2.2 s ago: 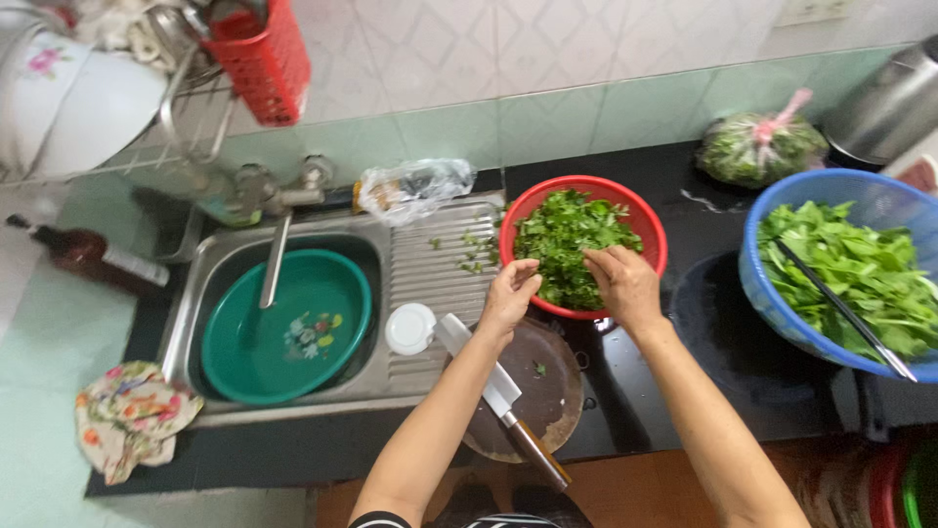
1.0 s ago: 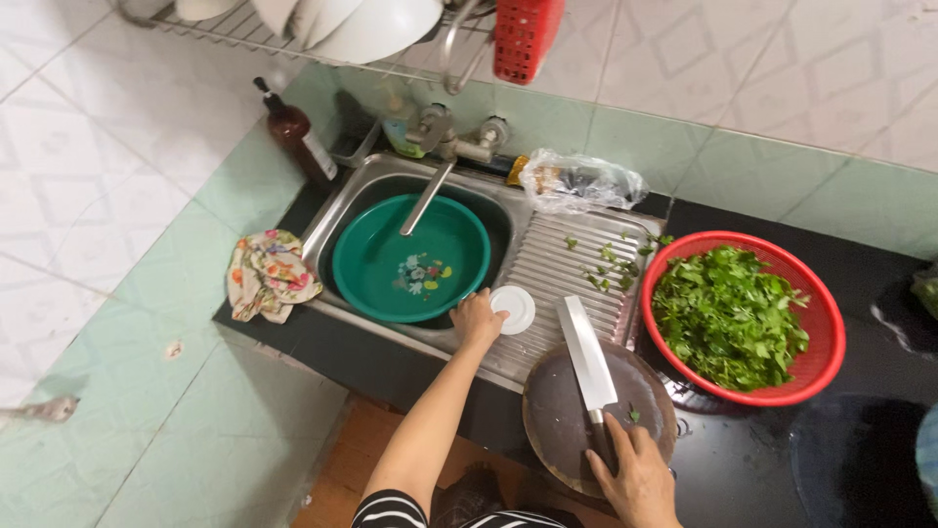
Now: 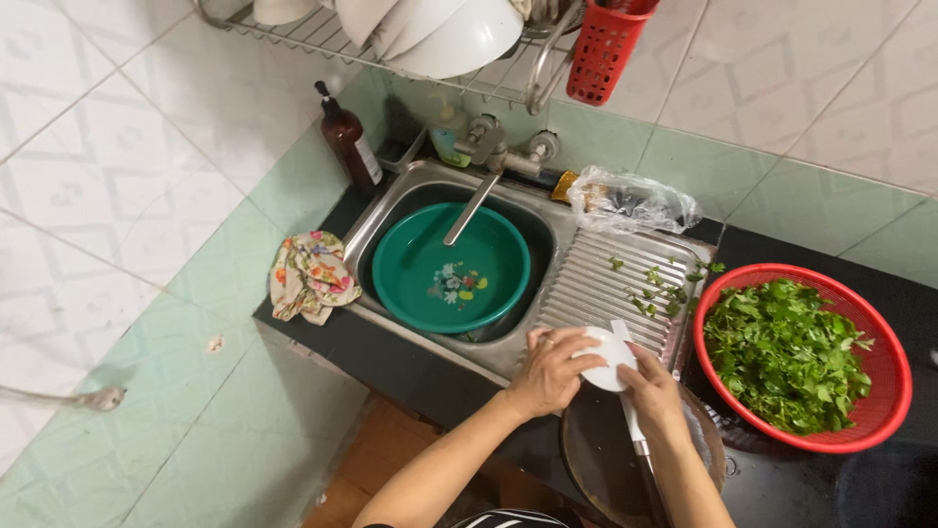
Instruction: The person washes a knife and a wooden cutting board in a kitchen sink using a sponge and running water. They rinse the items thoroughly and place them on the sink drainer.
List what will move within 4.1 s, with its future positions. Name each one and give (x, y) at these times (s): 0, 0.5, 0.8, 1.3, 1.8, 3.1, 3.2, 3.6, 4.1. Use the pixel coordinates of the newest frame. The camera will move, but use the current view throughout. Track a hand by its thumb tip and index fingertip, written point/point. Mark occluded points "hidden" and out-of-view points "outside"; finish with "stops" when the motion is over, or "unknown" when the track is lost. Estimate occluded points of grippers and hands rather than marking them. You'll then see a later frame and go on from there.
small white saucer with pink flower: (605, 359) (729, 476) (775, 486) (777, 498) (788, 511) (767, 496) (767, 496) (767, 496) hidden
red colander of chopped herbs: (800, 358) (800, 358) (800, 358) (813, 348) (833, 340) stops
clear plastic bag: (633, 202) (633, 202) (633, 202) (633, 202) (633, 202) (633, 202) (633, 202) (621, 211) (601, 208)
bunch of green herb scraps: (660, 289) (660, 289) (660, 289) (660, 289) (660, 289) (631, 292) (622, 297) (647, 286) (638, 286)
left hand: (576, 372)/(593, 364) (600, 380)/(613, 361) (674, 390)/(686, 366) (730, 366)/(711, 344) (742, 374)/(734, 350) (605, 289)/(599, 261) (607, 290)/(607, 267) (583, 233)/(584, 213) (569, 211)/(567, 205)
right hand: (622, 368)/(626, 344) (756, 482)/(758, 459) (802, 499)/(814, 485) (813, 510)/(828, 492) (822, 515)/(841, 499) (642, 267)/(673, 250) (622, 267)/(636, 248) (595, 294)/(597, 273) (625, 309)/(653, 257)

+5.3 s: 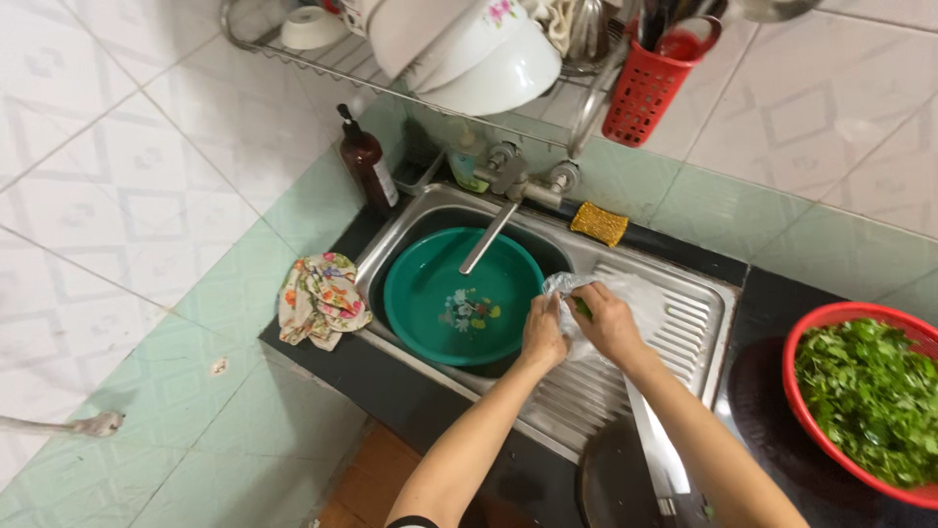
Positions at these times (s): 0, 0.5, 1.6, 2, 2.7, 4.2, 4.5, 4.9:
clear plastic bag: (616, 308) (591, 317) (607, 328) (612, 327) (594, 308) (594, 308) hidden hidden
bunch of green herb scraps: (582, 308) (567, 320) (584, 323) (597, 325) (589, 312) (589, 312) hidden hidden
left hand: (566, 337)/(555, 292) (560, 332)/(541, 290) (561, 329)/(551, 292) (574, 338)/(566, 296) (559, 313)/(552, 291) outside outside outside
right hand: (571, 307)/(576, 297) (564, 312)/(564, 305) (671, 373)/(691, 336) (695, 303)/(703, 307) (612, 340)/(624, 279) outside outside outside

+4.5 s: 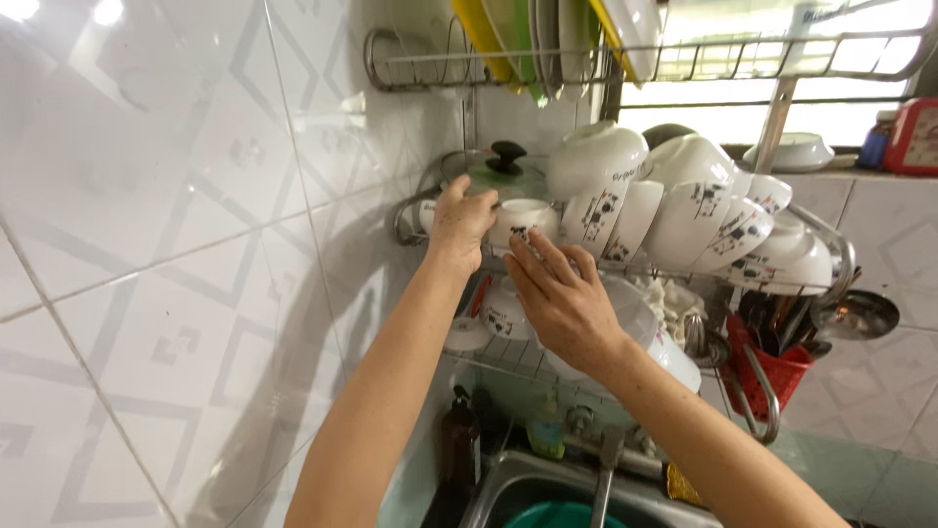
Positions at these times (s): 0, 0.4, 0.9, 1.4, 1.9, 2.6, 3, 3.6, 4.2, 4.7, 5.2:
glass pot lid with black knob: (500, 172) (505, 190) (498, 189) (508, 181) (496, 170) (483, 168) (479, 169) (472, 177) (465, 171) (472, 212) (483, 292)
white bowl with black lettering: (596, 161) (596, 161) (596, 161) (596, 161) (596, 161) (596, 161) (596, 161) (554, 179) (556, 174) (566, 175) (557, 182)
left hand: (493, 198)/(470, 180) (496, 174)/(487, 179) (478, 182)/(470, 185) (487, 176)/(488, 175) (472, 162)/(469, 171) (465, 165)/(462, 167) (451, 156)/(452, 162) (449, 165)/(445, 169) (434, 178)/(429, 180) (420, 251)/(422, 247) (413, 364)/(415, 348)
right hand: (525, 290)/(512, 258) (551, 286)/(536, 247) (557, 281)/(538, 244) (564, 279)/(540, 243) (565, 280)/(539, 244) (565, 280)/(538, 245) (563, 274)/(538, 244) (552, 215)/(551, 159) (551, 212)/(573, 146) (561, 218)/(554, 141) (548, 182)/(574, 171)

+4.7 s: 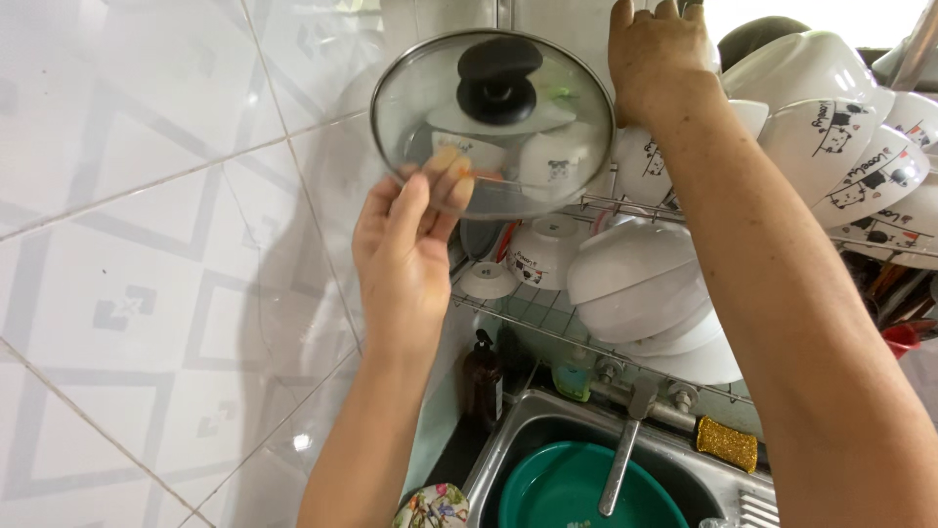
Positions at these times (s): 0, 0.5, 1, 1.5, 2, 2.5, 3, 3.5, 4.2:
glass pot lid with black knob: (492, 123) (505, 249) (517, 367) outside hidden hidden hidden hidden hidden
white bowl with black lettering: (645, 51) (631, 65) (611, 104) hidden hidden hidden hidden hidden hidden
left hand: (416, 181)/(420, 172) (405, 338)/(410, 314) (412, 441)/(423, 408) outside outside outside unknown
right hand: (625, 119)/outside (617, 64)/(658, 45) (687, 277)/(699, 269) outside outside unknown

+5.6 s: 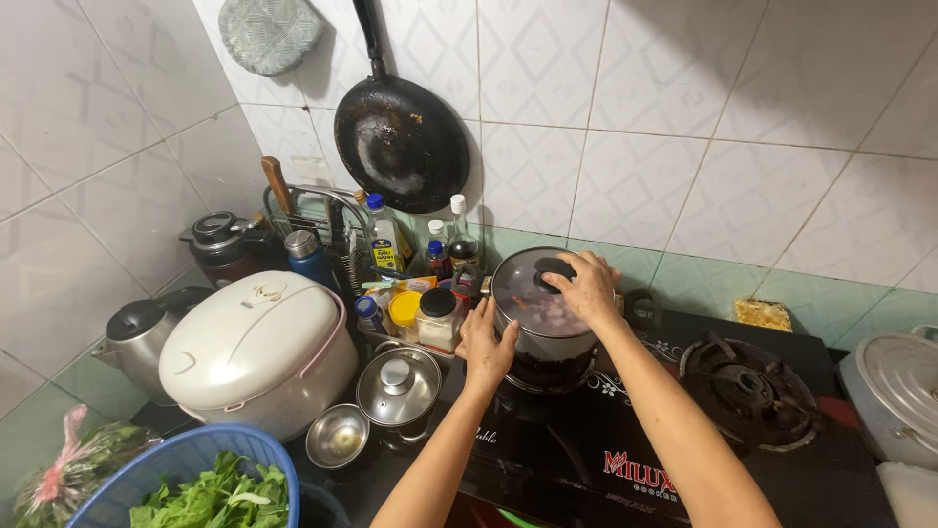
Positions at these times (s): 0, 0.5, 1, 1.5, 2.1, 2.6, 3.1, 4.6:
left hand: (516, 325)/(490, 297) (522, 333)/(497, 302) (507, 393)/(479, 360) (452, 520)/(417, 483) outside outside unknown
right hand: (543, 279)/(559, 257) (575, 318)/(579, 295) (548, 373)/(546, 343) (475, 494)/(465, 462) outside outside outside outside

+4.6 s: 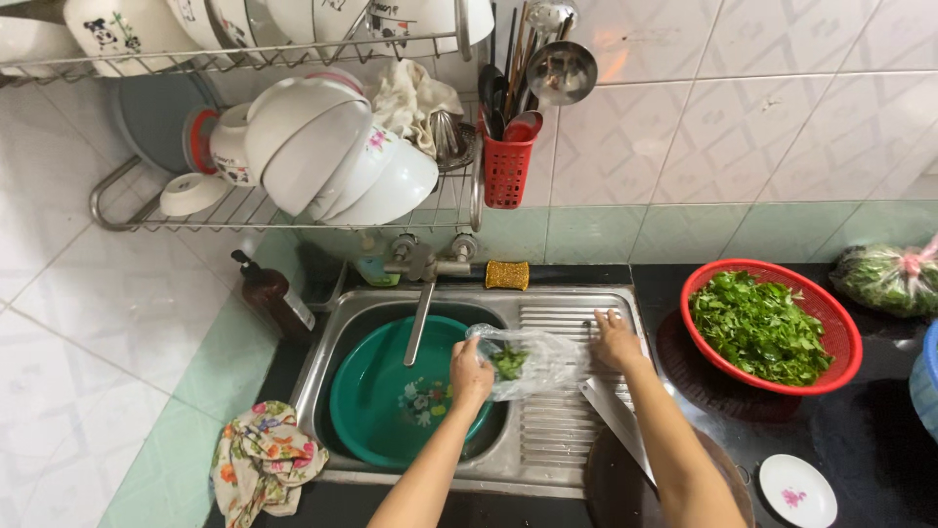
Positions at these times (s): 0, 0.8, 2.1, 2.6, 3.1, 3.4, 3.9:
clear plastic bag: (528, 361) (487, 350) (586, 336) (594, 326) (617, 337) (608, 337) (617, 351)
bunch of green herb scraps: (509, 361) (478, 352) (582, 360) (586, 366) (590, 372) hidden hidden
left hand: (485, 364)/(478, 338) (463, 352)/(456, 316) (529, 310)/(524, 309) (574, 309)/(563, 267) (609, 328)/(602, 298) (607, 324)/(600, 298) (612, 334)/(629, 304)
right hand: (591, 339)/(593, 308) (505, 373)/(512, 331) (658, 306)/(657, 307) (615, 302)/(611, 303) (625, 292)/(621, 288) (613, 310)/(610, 305) (631, 332)/(615, 325)

